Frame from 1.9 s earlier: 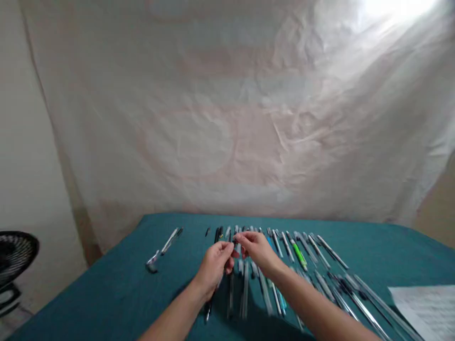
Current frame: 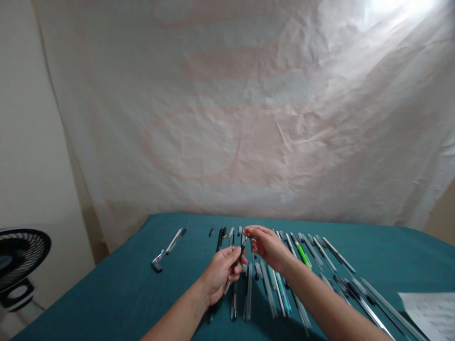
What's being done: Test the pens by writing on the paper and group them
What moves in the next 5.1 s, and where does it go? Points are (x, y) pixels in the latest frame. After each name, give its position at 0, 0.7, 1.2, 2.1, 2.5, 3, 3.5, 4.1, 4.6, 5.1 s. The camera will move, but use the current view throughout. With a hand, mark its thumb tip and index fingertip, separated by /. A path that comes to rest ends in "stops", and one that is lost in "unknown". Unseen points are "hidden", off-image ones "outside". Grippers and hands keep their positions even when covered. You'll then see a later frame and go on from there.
clear pen barrel with black grip: (235, 266) (233, 265) (230, 274) (204, 246) (203, 241) (203, 243) (203, 242) (202, 248) stops
thin dark ink refill: (246, 238) (242, 243) (270, 221) (228, 232) (214, 232) (214, 235) (212, 232) (211, 240) stops
left hand: (242, 247)/(245, 255) (241, 247)/(241, 254) (245, 258)/(243, 260) (209, 240)/(205, 240) (205, 239)/(202, 239) (206, 238)/(202, 239) (205, 239)/(202, 238) (203, 239)/(201, 237) (186, 237)/(183, 233) (185, 237)/(181, 234)
right hand: (249, 229)/(247, 231) (243, 239)/(243, 243) (277, 210)/(282, 219) (230, 219)/(231, 224) (215, 222)/(218, 221) (213, 226)/(215, 225) (211, 226)/(213, 222) (214, 231)/(217, 230) (220, 222)/(224, 228) (223, 231)/(216, 230)

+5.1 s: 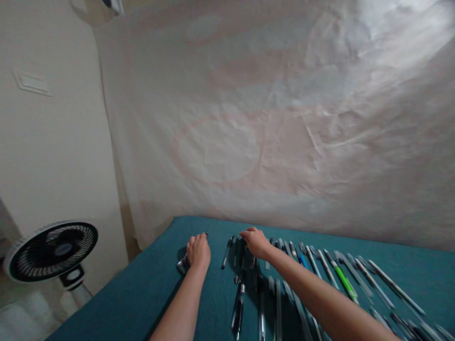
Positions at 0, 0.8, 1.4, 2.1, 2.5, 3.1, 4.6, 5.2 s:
clear pen with black grip: (204, 237) (205, 241) (259, 260) (281, 284) (280, 283) (282, 285) (280, 284) (258, 270)
left hand: (209, 241)/(206, 238) (208, 241)/(205, 236) (260, 256)/(264, 252) (279, 277)/(279, 287) (280, 276)/(280, 286) (283, 278)/(281, 287) (282, 281)/(281, 287) (262, 257)/(259, 260)
right hand: (248, 239)/(240, 237) (243, 242)/(234, 240) (267, 233)/(268, 245) (285, 256)/(276, 257) (283, 258)/(284, 266) (284, 261)/(282, 265) (288, 259)/(280, 257) (282, 268)/(276, 267)

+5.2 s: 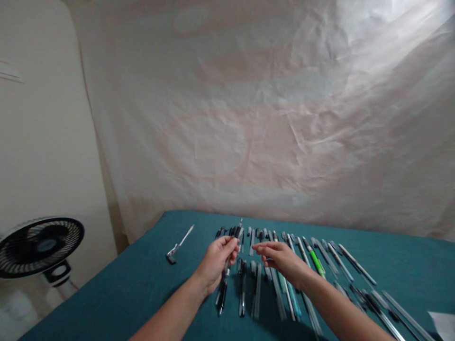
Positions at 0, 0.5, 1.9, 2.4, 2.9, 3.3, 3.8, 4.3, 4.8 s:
clear pen with black grip: (234, 250) (215, 233) (230, 258) (217, 260) (201, 276) (206, 279) stops
thin black ink refill: hidden hidden (240, 234) (264, 217) (229, 250) (226, 257) (224, 247) (229, 246) (265, 271)
left hand: (240, 241)/(238, 245) (217, 228)/(217, 229) (238, 248)/(233, 251) (225, 259)/(222, 260) (206, 274)/(203, 278) (211, 267)/(204, 274) (219, 263)/(216, 271) (210, 273)/(203, 280) (235, 275)/(234, 283)
right hand: (258, 250)/(253, 251) (218, 261)/(218, 262) (243, 221)/(241, 226) (272, 206)/(270, 208) (231, 238)/(231, 244) (227, 244)/(227, 252) (228, 241)/(228, 249) (231, 239)/(231, 244) (221, 255)/(225, 279)

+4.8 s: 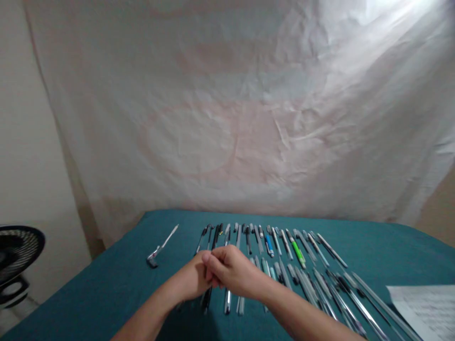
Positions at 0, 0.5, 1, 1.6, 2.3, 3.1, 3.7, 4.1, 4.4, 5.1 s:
thin black ink refill: (250, 268) (303, 302) hidden hidden hidden hidden (304, 251) (341, 222) (340, 221) (330, 233)
translucent white pen: (332, 250) (332, 250) (332, 250) (332, 250) (330, 244) (313, 239) (305, 266) (307, 270) stops
left hand: (220, 275)/(219, 283) (279, 302)/(281, 308) (321, 289)/(318, 294) (310, 307)/(318, 301) (307, 307)/(319, 301) (307, 290)/(299, 267) (306, 288)/(302, 272) (304, 289)/(308, 281) (306, 289)/(310, 282) (308, 290)/(311, 284)
right hand: (204, 257)/(209, 281) (297, 307)/(292, 295) (314, 273)/(316, 274) (335, 248)/(332, 246) (333, 249)/(331, 242) (308, 248)/(308, 249) (302, 251)/(305, 257) (339, 223)/(337, 230) (338, 224)/(337, 230) (328, 236)/(327, 242)

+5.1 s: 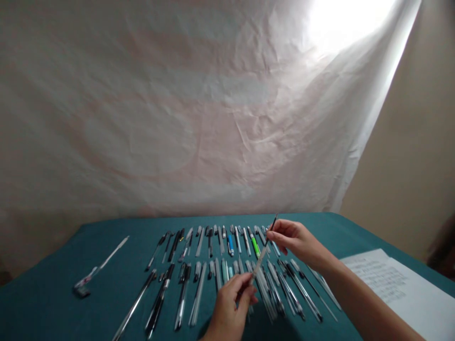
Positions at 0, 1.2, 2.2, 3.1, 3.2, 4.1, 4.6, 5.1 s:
right hand: (269, 233)/(270, 238) (283, 238)/(279, 238) (263, 240)/(260, 239) (261, 251)/(258, 248) (263, 245)/(255, 246) (262, 240)/(253, 244) (263, 244)/(259, 250) (260, 246)/(259, 250)

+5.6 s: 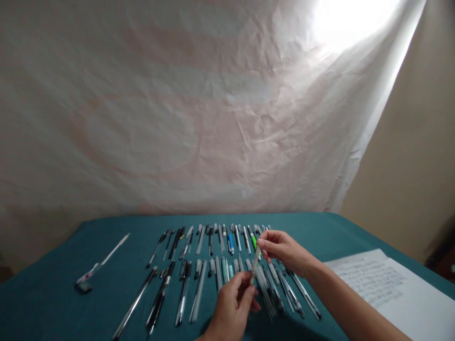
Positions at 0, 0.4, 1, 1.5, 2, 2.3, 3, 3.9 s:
translucent white pen: (255, 266) (254, 266) (253, 264) (249, 260) (328, 255) (345, 264) (310, 255) (388, 276)
handwritten sheet of paper: (386, 296) (386, 296) (386, 296) (386, 296) (408, 308) (418, 314) (363, 306) (354, 302)
left hand: (255, 286)/(258, 281) (256, 285)/(258, 280) (255, 284)/(257, 285) (255, 280)/(254, 274) (260, 286)/(264, 284) (264, 292)/(268, 291) outside outside/(336, 338)
right hand: (260, 243)/(259, 248) (259, 242)/(257, 249) (257, 241)/(250, 248) (253, 262)/(245, 255) (324, 255)/(317, 254) (340, 266)/(336, 260) (301, 256)/(300, 251) (362, 270)/(368, 278)

